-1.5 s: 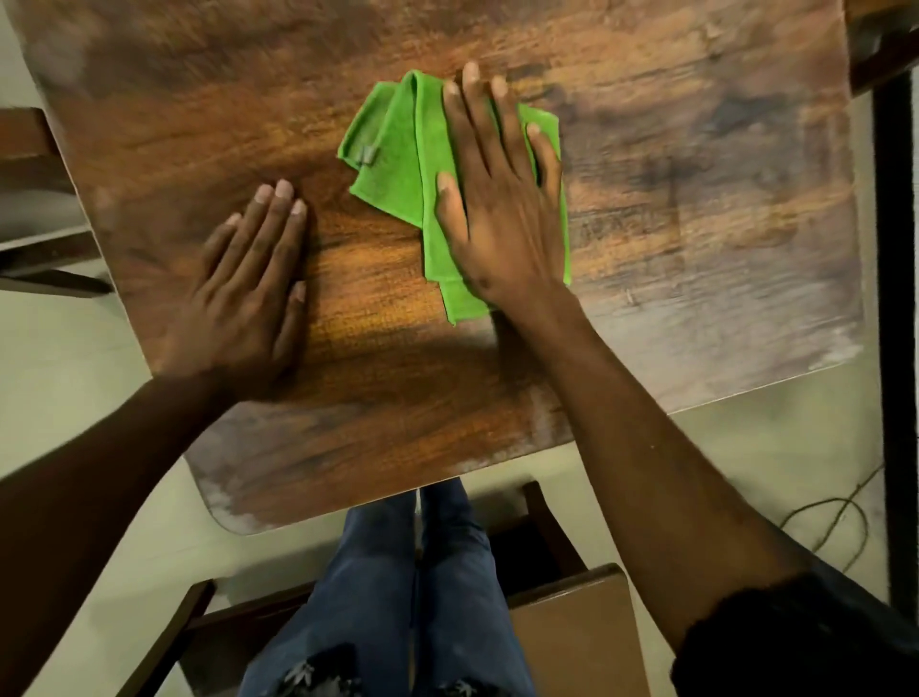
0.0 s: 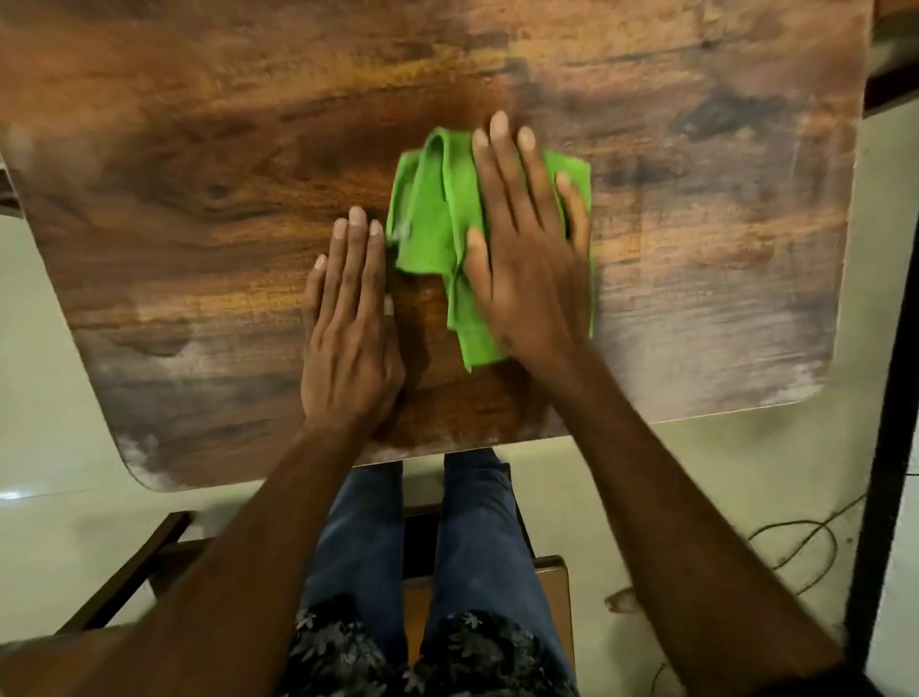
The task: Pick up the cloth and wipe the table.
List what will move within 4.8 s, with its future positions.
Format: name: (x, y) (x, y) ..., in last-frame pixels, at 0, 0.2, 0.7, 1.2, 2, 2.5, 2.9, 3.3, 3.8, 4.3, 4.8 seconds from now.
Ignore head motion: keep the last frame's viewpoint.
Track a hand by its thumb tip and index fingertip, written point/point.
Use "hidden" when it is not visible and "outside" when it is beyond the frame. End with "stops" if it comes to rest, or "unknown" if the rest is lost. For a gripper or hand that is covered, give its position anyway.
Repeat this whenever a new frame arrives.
green cloth: (491, 237) (491, 158) (506, 345) (539, 214) (594, 286) (618, 198) (579, 353) (676, 328) (695, 297) (774, 119) (612, 359)
left hand: (374, 295)/(362, 223) (372, 295)/(361, 222) (375, 294)/(363, 223) (385, 292)/(360, 220) (475, 253)/(456, 173) (497, 233)/(495, 150) (485, 230)/(488, 154) (498, 226)/(492, 155) stops
right hand: (479, 225)/(498, 136) (495, 158)/(516, 71) (510, 352)/(537, 285) (519, 200)/(565, 121) (562, 278)/(605, 199) (601, 172)/(641, 82) (534, 347)/(582, 283) (667, 328)/(705, 259) (686, 301)/(729, 228) (788, 118)/(844, 27) (597, 374)/(634, 316)

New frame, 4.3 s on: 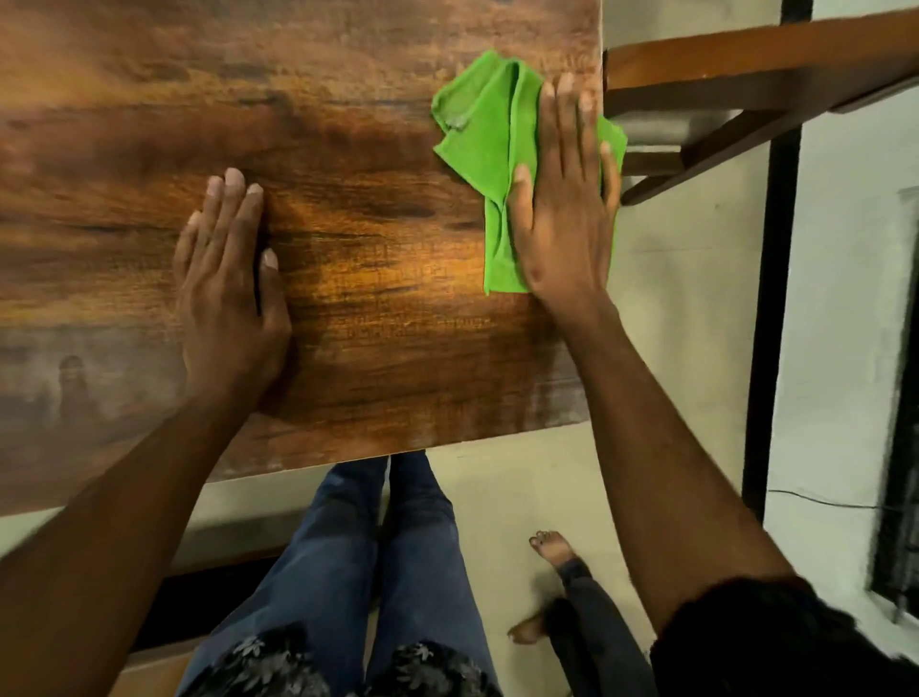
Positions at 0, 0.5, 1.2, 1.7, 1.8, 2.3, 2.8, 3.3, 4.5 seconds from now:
green cloth: (526, 165) (395, 380) (516, 307) (518, 299) (523, 292) (570, 264) (623, 299) (607, 255) (549, 318)
left hand: (257, 244)/(240, 180) (256, 244)/(242, 178) (263, 244)/(239, 175) (296, 265)/(250, 189) (347, 306)/(291, 236) (459, 378)/(351, 367) (455, 428)/(327, 443) (545, 381)/(433, 429) (587, 427)/(542, 445)
right hand: (533, 165)/(566, 93) (379, 396)/(417, 339) (505, 305)/(538, 236) (522, 290)/(532, 203) (529, 271)/(515, 183) (558, 211)/(485, 129) (517, 228)/(403, 149) (532, 193)/(415, 160) (540, 354)/(483, 322)

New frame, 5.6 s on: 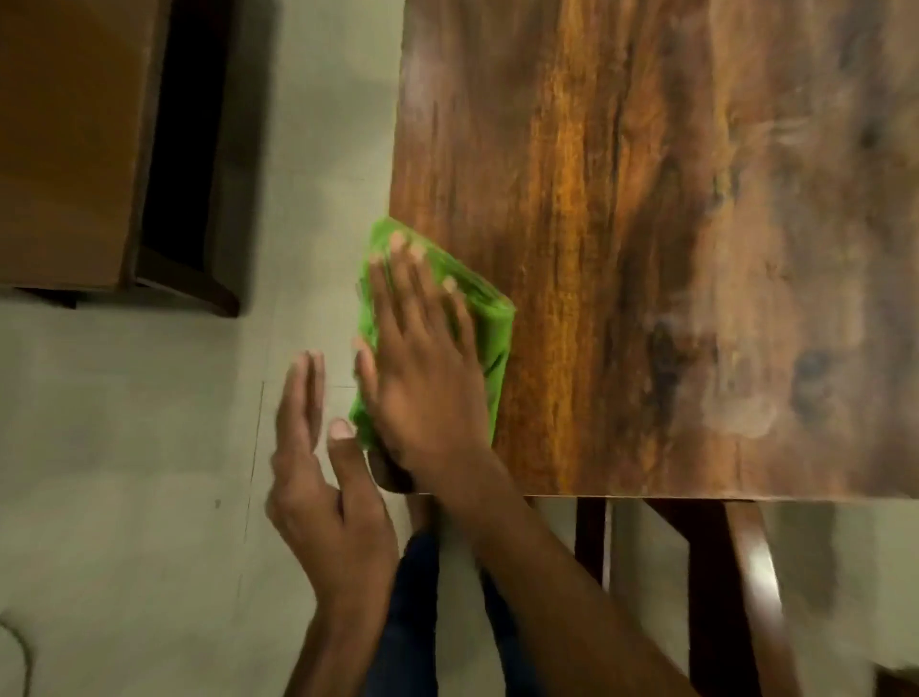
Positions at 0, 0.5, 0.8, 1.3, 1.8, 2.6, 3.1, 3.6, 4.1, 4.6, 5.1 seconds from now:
green cloth: (431, 338) (746, 378) (715, 372) (749, 375) (804, 203) (863, 336) (876, 274) (902, 332) outside outside outside
left hand: (334, 423)/(301, 366) (588, 387)/(580, 313) (641, 313)/(622, 249) (640, 319)/(625, 250) (641, 324)/(630, 256) (644, 322)/(638, 253) (638, 323)/(632, 258) (871, 332)/(861, 260) (828, 334)/(820, 269) stops
right hand: (363, 335)/(383, 257) (731, 356)/(772, 303) (680, 353)/(715, 291) (715, 366)/(754, 303) (783, 186)/(808, 129) (836, 323)/(873, 266) (857, 253)/(888, 197) (877, 311)/(913, 253) (911, 370)/outside outside outside

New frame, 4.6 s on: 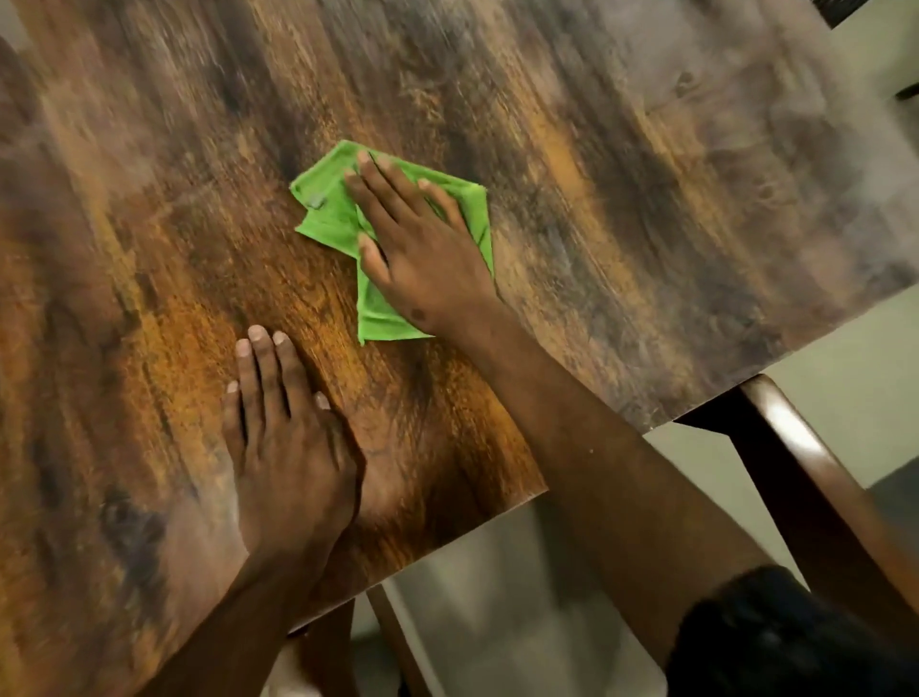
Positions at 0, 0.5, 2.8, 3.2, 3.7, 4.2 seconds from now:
green cloth: (399, 239) (509, 340) (572, 315) stops
left hand: (312, 399)/(267, 340) (313, 399)/(267, 339) outside unknown
right hand: (364, 233)/(358, 166) (474, 334)/(474, 266) unknown

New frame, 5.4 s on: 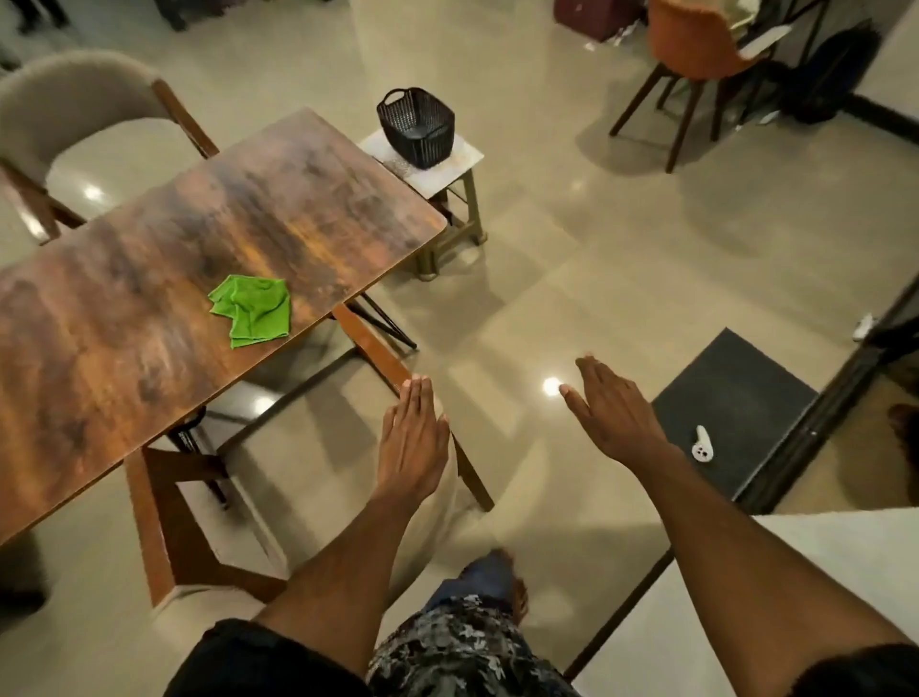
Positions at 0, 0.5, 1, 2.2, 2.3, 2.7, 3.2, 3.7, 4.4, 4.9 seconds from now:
green cloth: (253, 309) (253, 309) (253, 309) (249, 302) (248, 309) (269, 296) (294, 280) (326, 249) (325, 210) (265, 176)
left hand: (439, 411)/(419, 375) (488, 285)/(463, 261) (434, 244)/(402, 233) (264, 319)/(234, 317) (254, 318)/(227, 327) unknown
right hand: (566, 387)/(581, 365) (581, 249)/(590, 230) (516, 196)/(516, 186) (254, 305)/(237, 287) (239, 317)/(228, 292) unknown

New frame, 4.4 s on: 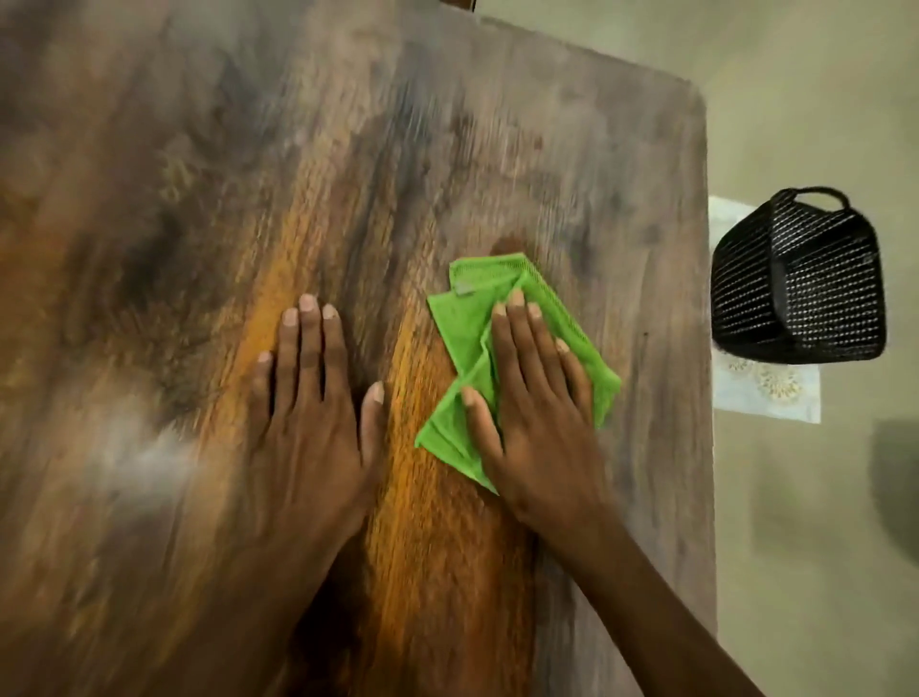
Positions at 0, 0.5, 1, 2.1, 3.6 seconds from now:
green cloth: (514, 371) (490, 141) (620, 138) (612, 150) (652, 284)
right hand: (472, 386)/(509, 311) (449, 138)/(501, 96) (596, 120)/(640, 97) (594, 138)/(631, 107) (623, 276)/(660, 227)

